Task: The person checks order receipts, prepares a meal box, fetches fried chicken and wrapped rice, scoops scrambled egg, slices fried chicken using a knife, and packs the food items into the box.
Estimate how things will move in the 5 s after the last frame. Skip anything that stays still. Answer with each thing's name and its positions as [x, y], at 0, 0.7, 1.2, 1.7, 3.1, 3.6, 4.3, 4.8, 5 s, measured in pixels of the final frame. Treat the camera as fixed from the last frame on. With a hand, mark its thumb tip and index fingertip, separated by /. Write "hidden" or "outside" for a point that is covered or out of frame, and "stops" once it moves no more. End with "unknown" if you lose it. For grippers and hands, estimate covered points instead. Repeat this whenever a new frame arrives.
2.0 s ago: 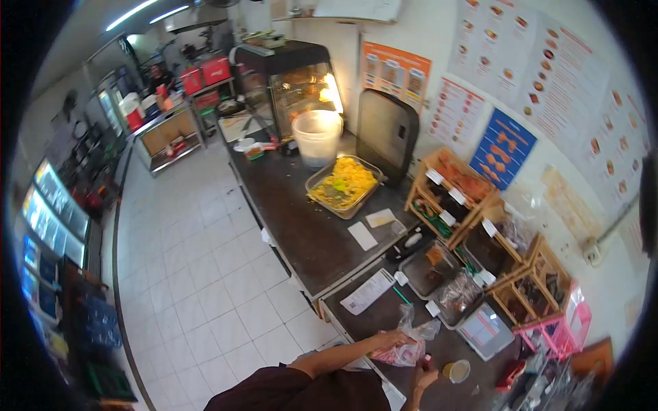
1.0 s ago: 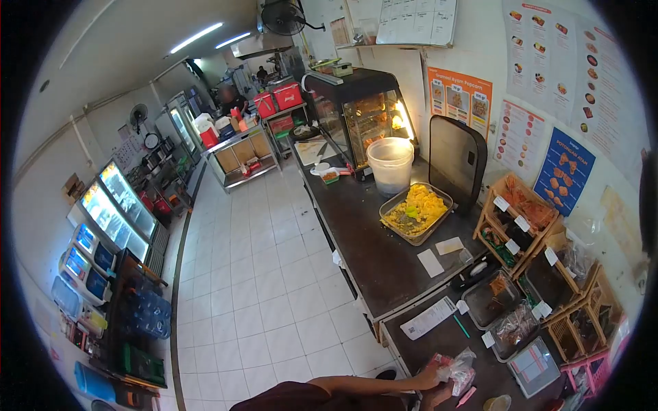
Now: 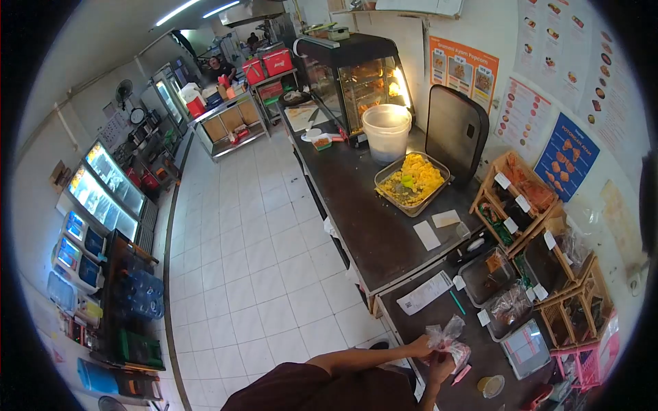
short receipt with QR code: [425, 293] [425, 293] [425, 293] [425, 293] [425, 293] [425, 293] [440, 324] [457, 376] [443, 358]
left hand: [440, 346]/[441, 346] [440, 344]/[438, 341] [444, 343]/[439, 345] [442, 345]/[439, 346] [453, 248]/[451, 265] [447, 256]/[445, 256] [429, 297]/[431, 292] [453, 358]/[453, 355] [432, 343]/[429, 339]
right hand: [437, 353]/[439, 356] [453, 354]/[454, 353] [452, 353]/[454, 352] [446, 352]/[451, 349] [435, 266]/[434, 270] [442, 289]/[441, 293] [458, 348]/[461, 349] [483, 384]/[483, 385] [464, 362]/[466, 363]

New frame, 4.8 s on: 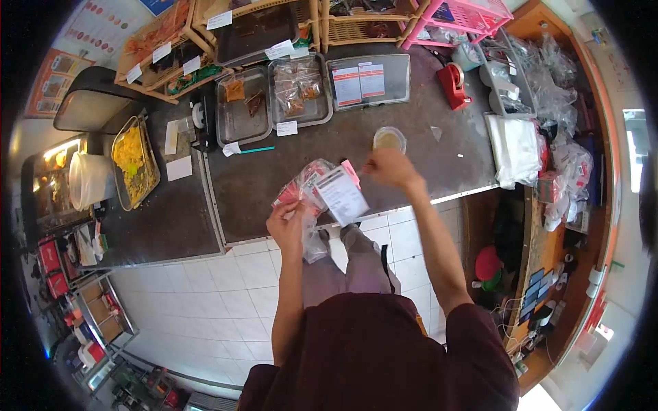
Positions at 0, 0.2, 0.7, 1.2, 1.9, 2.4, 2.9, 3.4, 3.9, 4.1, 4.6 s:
clear plastic bag with red meal box: [306, 192] [304, 193] [313, 210] [503, 225] [541, 216] [544, 221] stops
short receipt with QR code: [340, 195] [316, 194] [333, 205] [513, 229] [544, 220] stops
long printed order receipt: hidden hidden hidden [549, 315] [549, 315] [554, 311] [543, 332] [559, 336] [576, 336] stops
left hand: [304, 207]/[298, 205] [288, 206]/[282, 209] [302, 212]/[289, 205] [496, 219]/[493, 214] [537, 208]/[534, 208] [517, 253]/[505, 248] [516, 283]/[509, 276] [563, 332]/[568, 325] [573, 330]/[572, 327] stops
right hand: [368, 170]/[372, 168] [332, 173]/[336, 167] [351, 194]/[352, 191] [508, 272]/[506, 268] [526, 316]/[524, 314] [552, 309]/[552, 309] [541, 332]/[540, 331] [563, 335]/[563, 332] [584, 340]/[583, 340] stops

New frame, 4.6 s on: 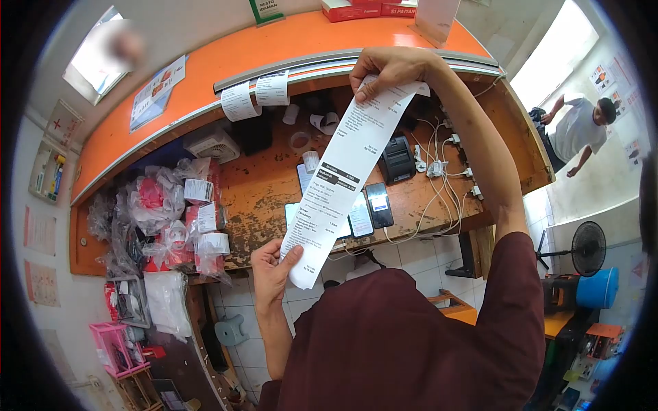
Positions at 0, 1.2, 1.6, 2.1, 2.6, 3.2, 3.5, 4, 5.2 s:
long printed order receipt: [344, 173] [285, 257] [245, 307] [215, 338] [245, 381] outside outside [157, 347] [137, 245]
left hand: [300, 247]/[299, 241] [286, 284]/[271, 273] [248, 332]/[248, 331] [220, 347]/[227, 348] [335, 350]/[340, 345] outside [193, 410]/[191, 407] [147, 344]/[146, 341] [121, 228]/[121, 226]
right hand: [360, 104]/[367, 101] [277, 234]/[271, 226] [224, 273]/[223, 267] [198, 250]/[200, 246] [159, 321]/[160, 321] outside outside [145, 340]/[148, 338] [137, 240]/[137, 234]

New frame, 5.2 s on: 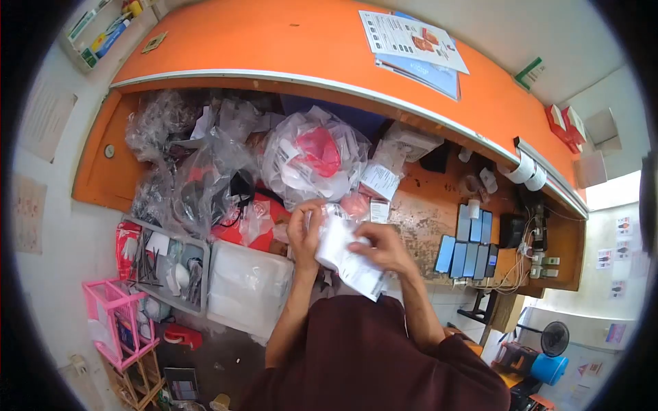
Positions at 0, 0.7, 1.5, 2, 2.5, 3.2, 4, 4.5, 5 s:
plastic cup of yellow drink: [220, 403] [220, 403] [220, 403] [218, 404] [210, 376] [205, 359] stops
left hand: [315, 212]/[313, 207] [335, 219]/[318, 204] outside outside outside outside outside outside outside
right hand: [355, 248]/[357, 238] [279, 146]/[283, 142] [285, 400]/[272, 398] outside/[206, 410] [210, 391]/[196, 380] outside outside outside outside

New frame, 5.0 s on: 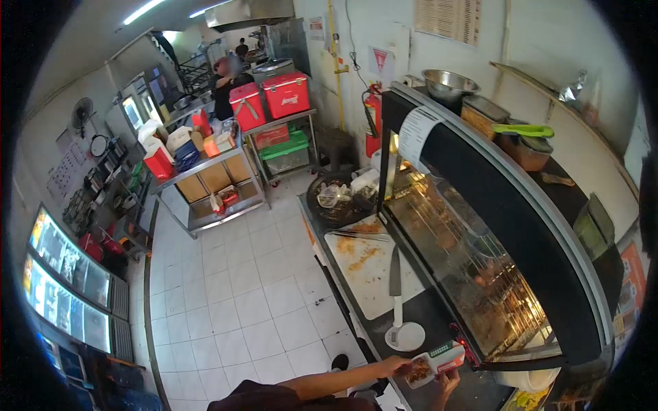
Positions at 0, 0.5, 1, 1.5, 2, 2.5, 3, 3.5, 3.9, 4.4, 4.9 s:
small paper box of fried chicken: [432, 365] [430, 372] [427, 371] [425, 378] [426, 379] [424, 383] [432, 387] outside hidden hidden hidden
left hand: [410, 359]/[411, 367] [426, 351]/[427, 356] [421, 356]/[418, 358] [424, 372]/[418, 374] [427, 373]/[422, 371] [427, 376]/[422, 373] [432, 385]/[433, 388] outside outside [252, 372]/[257, 361] [170, 258]/[176, 258]
right hand: [442, 370]/[445, 368] [448, 372]/[448, 371] [447, 375]/[441, 372] [432, 385]/[427, 385] [430, 388]/[428, 385] [431, 391]/[428, 391] [439, 397]/[436, 401] outside outside [248, 387]/[246, 369] [264, 231]/[269, 220]

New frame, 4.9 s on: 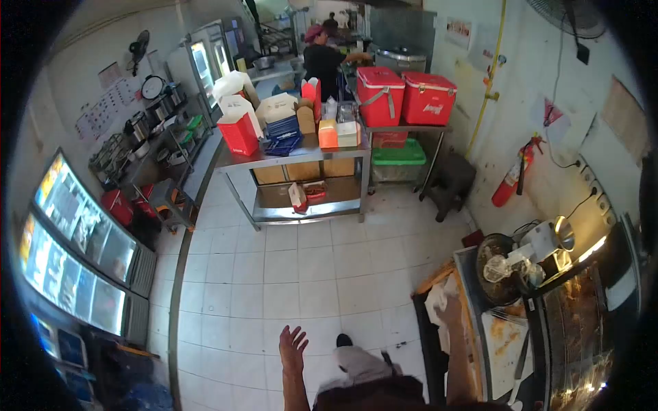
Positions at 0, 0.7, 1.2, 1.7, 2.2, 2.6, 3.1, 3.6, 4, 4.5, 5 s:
left hand: [283, 331]/[286, 323] [271, 147]/[271, 149] [289, 116]/[278, 111] [334, 173]/[341, 167] [357, 361]/[359, 360] outside unknown
right hand: [432, 306]/[442, 292] [346, 129]/[346, 112] [368, 129]/[376, 119] [331, 252]/[342, 263] [245, 393]/[242, 397] outside outside unknown

